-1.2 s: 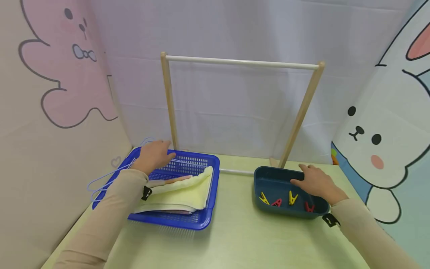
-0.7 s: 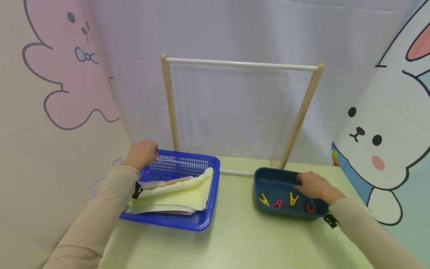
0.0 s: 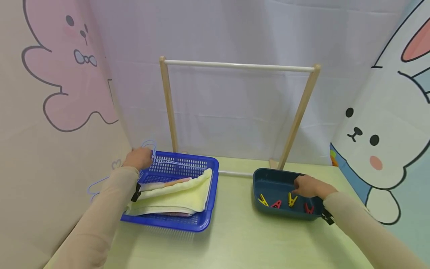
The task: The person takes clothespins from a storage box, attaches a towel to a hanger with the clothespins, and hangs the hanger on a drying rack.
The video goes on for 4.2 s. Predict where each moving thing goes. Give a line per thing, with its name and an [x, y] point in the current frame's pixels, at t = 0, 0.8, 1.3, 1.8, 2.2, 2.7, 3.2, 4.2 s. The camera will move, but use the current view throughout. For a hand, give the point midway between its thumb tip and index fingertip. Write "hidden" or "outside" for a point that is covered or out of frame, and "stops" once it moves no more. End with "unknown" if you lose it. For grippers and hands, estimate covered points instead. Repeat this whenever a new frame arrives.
light blue wire hanger: [156, 158] [156, 158] [156, 158] [157, 157] [160, 156] [159, 154] [158, 151] [155, 141]
pale yellow towel: [173, 197] [173, 197] [173, 197] [173, 197] [173, 197] [173, 197] [173, 195] [171, 189]
left hand: [149, 160] [148, 160] [149, 159] [151, 164] [154, 155] [157, 152] [158, 148] [156, 138]
right hand: [293, 193] [289, 195] [287, 198] [287, 199] [286, 200] [285, 200] [286, 199] [286, 194]

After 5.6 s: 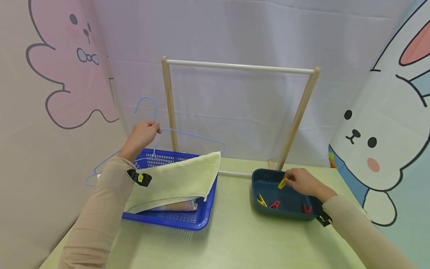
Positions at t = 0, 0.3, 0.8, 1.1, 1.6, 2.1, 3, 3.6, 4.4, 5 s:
light blue wire hanger: [161, 129] [163, 129] [166, 125] [168, 125] [170, 127] [171, 127] [171, 130] stops
yellow clothespin: [282, 183] [280, 183] [277, 178] [273, 177] [265, 173] [257, 170] [244, 165] [242, 164] [238, 163] [233, 161]
left hand: [158, 128] [161, 128] [164, 124] [166, 123] [168, 124] [170, 125] [170, 128] stops
right hand: [283, 183] [281, 182] [278, 176] [273, 174] [265, 168] [256, 167] [244, 163] [242, 163] [239, 162] [235, 159]

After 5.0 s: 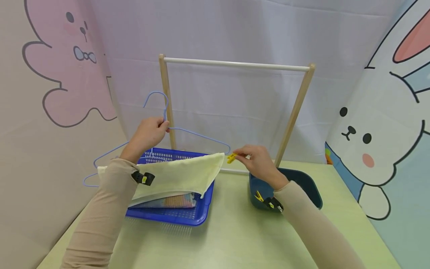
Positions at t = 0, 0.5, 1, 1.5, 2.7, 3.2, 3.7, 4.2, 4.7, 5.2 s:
light blue wire hanger: [169, 129] [170, 129] [169, 129] [169, 129] [167, 128] [168, 127] [167, 124] [166, 119] [167, 116] [172, 114]
pale yellow towel: [170, 177] [171, 177] [170, 177] [168, 178] [167, 179] [167, 176] [168, 173] [170, 171] [174, 168] [179, 166]
yellow clothespin: [231, 158] [228, 158] [225, 155] [221, 154] [217, 156] [218, 154] [219, 149] [220, 143] [222, 136] [226, 132]
left hand: [168, 127] [169, 127] [167, 128] [166, 128] [165, 127] [166, 126] [165, 122] [164, 118] [165, 114] [170, 114]
right hand: [232, 156] [229, 156] [225, 153] [221, 153] [217, 155] [217, 153] [219, 147] [228, 152] [246, 160] [257, 168]

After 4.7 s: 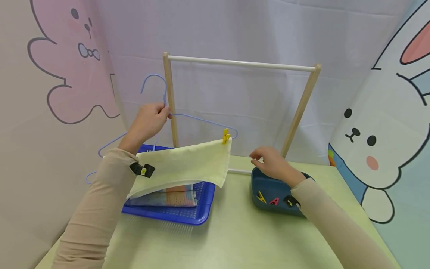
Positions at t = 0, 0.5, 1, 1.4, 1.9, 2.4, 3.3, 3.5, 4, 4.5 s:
light blue wire hanger: [171, 114] [176, 113] [179, 110] [186, 110] [191, 113] [191, 115] [193, 116] [193, 117] [193, 116] [195, 112]
pale yellow towel: [177, 167] [182, 165] [189, 162] [195, 160] [198, 162] stops
yellow clothespin: [226, 136] [230, 132] [235, 127] [242, 126] [245, 131] [245, 133] [246, 134] [246, 134] [246, 134] [249, 131]
left hand: [169, 113] [174, 113] [178, 110] [184, 110] [189, 112] [190, 115] [191, 116] [192, 116] [193, 115] [193, 111]
right hand: [249, 160] [260, 169] [270, 179] [274, 192] [274, 198] [274, 205] [279, 204] stops

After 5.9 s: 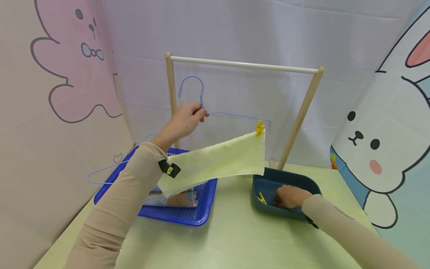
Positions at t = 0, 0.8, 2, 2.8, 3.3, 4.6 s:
light blue wire hanger: [206, 114] [213, 110] [219, 118] [221, 121] [222, 123] [227, 126]
pale yellow towel: [211, 162] [225, 158] [233, 159] [234, 161] stops
yellow clothespin: [260, 128] [270, 118] [269, 118] [269, 122] [269, 123] [272, 127]
red clothespin: [277, 200] [278, 197] [276, 187] [274, 183] [266, 185] [249, 185]
left hand: [206, 114] [211, 111] [218, 118] [219, 123] [220, 124] [226, 126]
right hand: [278, 205] [279, 200] [274, 188] [272, 188] [262, 184] [246, 183]

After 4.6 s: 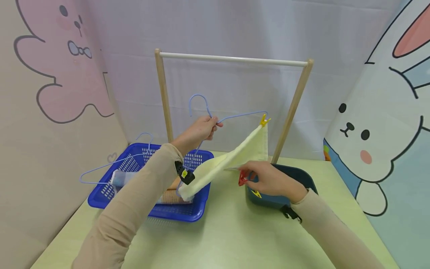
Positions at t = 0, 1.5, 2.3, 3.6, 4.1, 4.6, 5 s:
red clothespin: [243, 179] [223, 182] [212, 185] [204, 185] [201, 185] stops
right hand: [240, 178] [223, 183] [214, 188] [209, 187] [207, 186] stops

